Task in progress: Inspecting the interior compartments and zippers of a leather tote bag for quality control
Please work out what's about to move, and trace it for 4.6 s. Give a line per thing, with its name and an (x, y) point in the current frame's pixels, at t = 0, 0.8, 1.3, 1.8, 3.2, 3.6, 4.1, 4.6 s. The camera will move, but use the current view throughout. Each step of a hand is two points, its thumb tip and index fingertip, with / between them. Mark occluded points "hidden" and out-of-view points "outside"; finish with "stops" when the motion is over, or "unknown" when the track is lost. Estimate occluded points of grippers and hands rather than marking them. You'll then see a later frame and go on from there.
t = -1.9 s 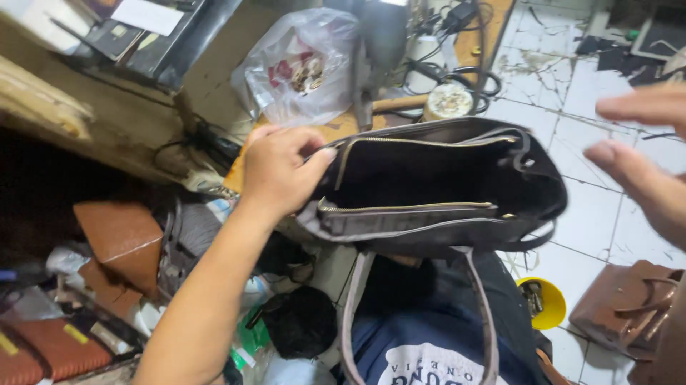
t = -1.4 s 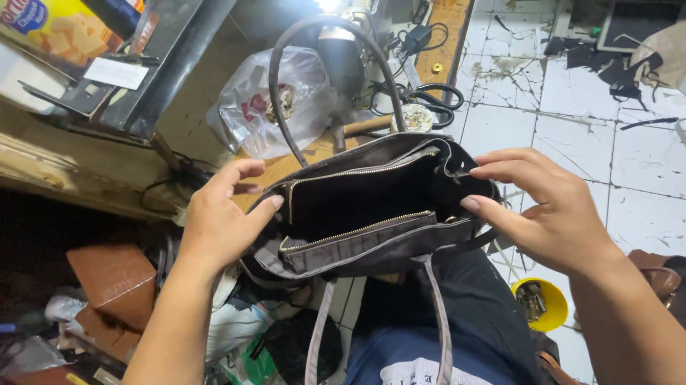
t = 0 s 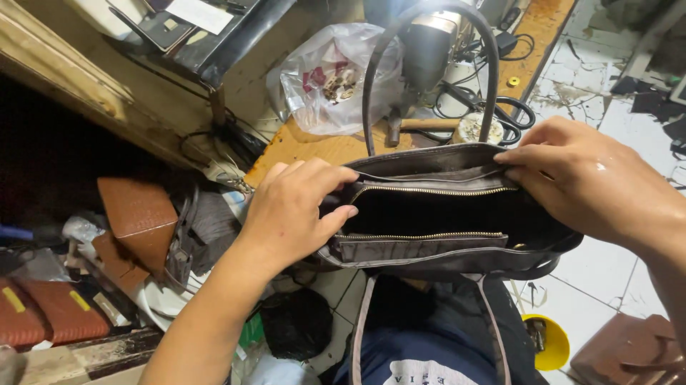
dark brown leather tote bag: (437, 214) (441, 210) (455, 216) (445, 227) (463, 223) (457, 227) (447, 222) (440, 224)
left hand: (352, 212)/(351, 181) (363, 192)/(360, 189) (433, 198)/(420, 182) (489, 191)/(507, 165) (518, 208)/(507, 168) (490, 192)/(493, 166) (487, 193)/(495, 169) (485, 201)/(493, 167)
right hand: (516, 174)/(500, 163) (537, 135)/(539, 138) outside (534, 193)/(530, 195) (557, 320)/(562, 338) (576, 210)/(557, 193) (559, 178)/(562, 181) outside

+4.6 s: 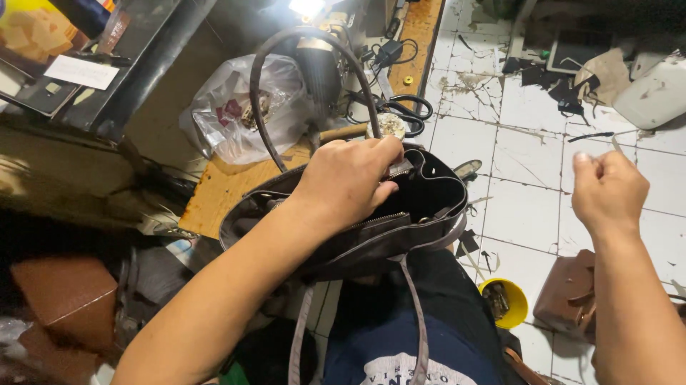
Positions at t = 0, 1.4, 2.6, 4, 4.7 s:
dark brown leather tote bag: (349, 219) (349, 224) (367, 234) (346, 221) (342, 216)
left hand: (392, 189)/(388, 159) (393, 189)/(380, 170) (530, 160)/(529, 169) (374, 176)/(368, 169) (386, 140)/(361, 166)
right hand: (583, 154)/(597, 183) (544, 150)/(546, 152) (551, 205)/(554, 165) (413, 188)/(413, 166) (551, 102)/(538, 109)

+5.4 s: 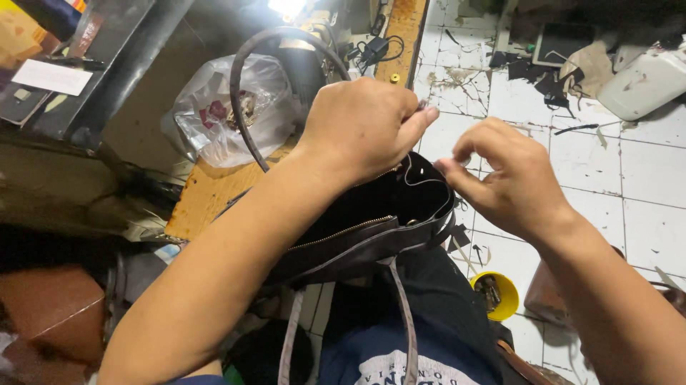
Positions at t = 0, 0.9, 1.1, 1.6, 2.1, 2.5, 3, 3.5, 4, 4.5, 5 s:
dark brown leather tote bag: (345, 221) (333, 220) (337, 218) (339, 217) (338, 218) (332, 220) (326, 220) (327, 221) stops
left hand: (434, 112)/(400, 130) (368, 146)/(362, 86) (364, 145)/(367, 103) (398, 159)/(399, 130) (384, 153)/(391, 102) (375, 152)/(372, 141) (376, 165)/(372, 160) (371, 176)/(368, 170) (375, 173)/(371, 163) (375, 177)/(375, 167) (370, 174)/(373, 171)
right hand: (440, 162)/(460, 166) (536, 163)/(567, 85) (548, 157)/(537, 114) (537, 127)/(532, 123) (543, 167)/(548, 94) (464, 157)/(464, 140) (413, 176)/(418, 159) (405, 165)/(410, 161) (429, 133)/(427, 147) (445, 137)/(464, 147) (419, 180)/(423, 178)

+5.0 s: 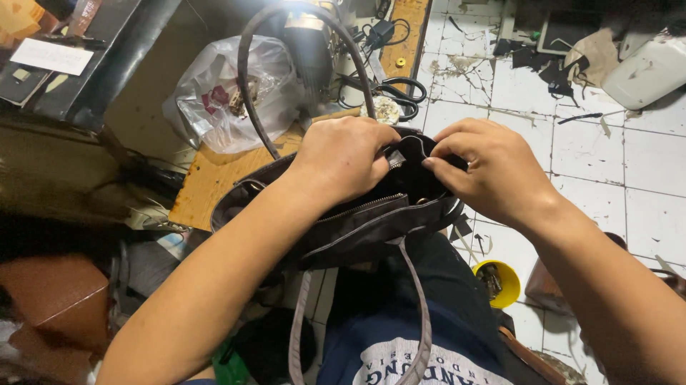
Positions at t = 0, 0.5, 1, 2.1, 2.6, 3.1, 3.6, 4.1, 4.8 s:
left hand: (382, 155)/(385, 152) (376, 154)/(386, 150) (378, 152)/(389, 148) (290, 191)/(299, 188) (278, 174)/(284, 163) (239, 202)/(256, 188) (248, 195)/(243, 178) (248, 198)/(244, 179) (413, 161)/(403, 147)
right hand: (432, 161)/(436, 159) (434, 150)/(442, 155) (428, 155)/(438, 162) (426, 150)/(444, 156) (439, 155)/(455, 168) (437, 154)/(451, 166) (437, 151)/(451, 159) (435, 154)/(446, 163) (432, 166)/(442, 166)

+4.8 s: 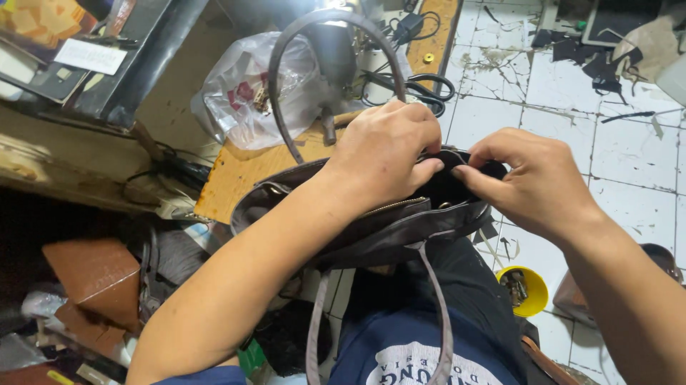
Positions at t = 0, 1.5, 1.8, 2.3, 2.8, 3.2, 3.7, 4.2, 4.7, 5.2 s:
dark brown leather tote bag: (367, 211) (368, 210) (369, 210) (368, 208) (368, 209) (370, 210) (371, 208) (370, 207) (370, 209) (383, 204)
left hand: (439, 165)/(429, 150) (439, 159)/(428, 156) (439, 157)/(429, 156) (442, 156)/(430, 157) (458, 160)/(456, 149) (457, 156)/(455, 153) (458, 160)/(455, 155) (453, 154)/(454, 148) (448, 158)/(453, 145) (344, 158)/(349, 131)
right hand: (460, 170)/(471, 171) (466, 163)/(470, 167) (465, 162)/(470, 167) (468, 162)/(474, 166) (468, 162)/(474, 164) (468, 164)/(472, 163) (471, 175)/(476, 160) (470, 179)/(475, 151) (539, 153)/(522, 144) (527, 142)/(512, 139)

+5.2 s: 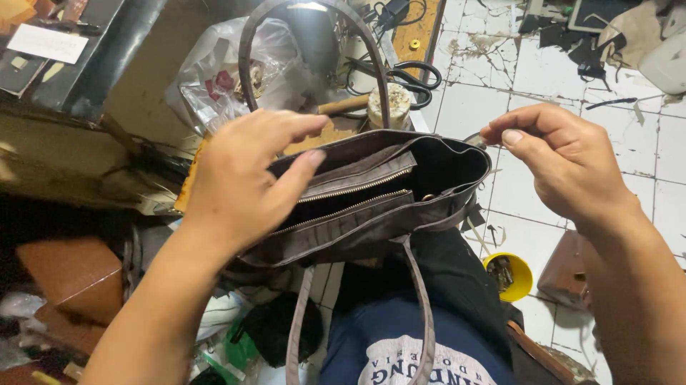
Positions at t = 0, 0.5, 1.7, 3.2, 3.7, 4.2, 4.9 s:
dark brown leather tote bag: (359, 201) (321, 203) (329, 211) (336, 210) (341, 208) stops
left hand: (317, 154)/(321, 125) (219, 214)/(223, 191) (245, 177)/(249, 184) (224, 210)/(230, 198) (240, 202)/(234, 198) (233, 201)/(230, 201) (232, 199)/(229, 198)
right hand: (507, 133)/(492, 130) (411, 148)/(413, 130) (266, 199)/(272, 199) (267, 201)/(272, 195) (262, 191)/(270, 187) stops

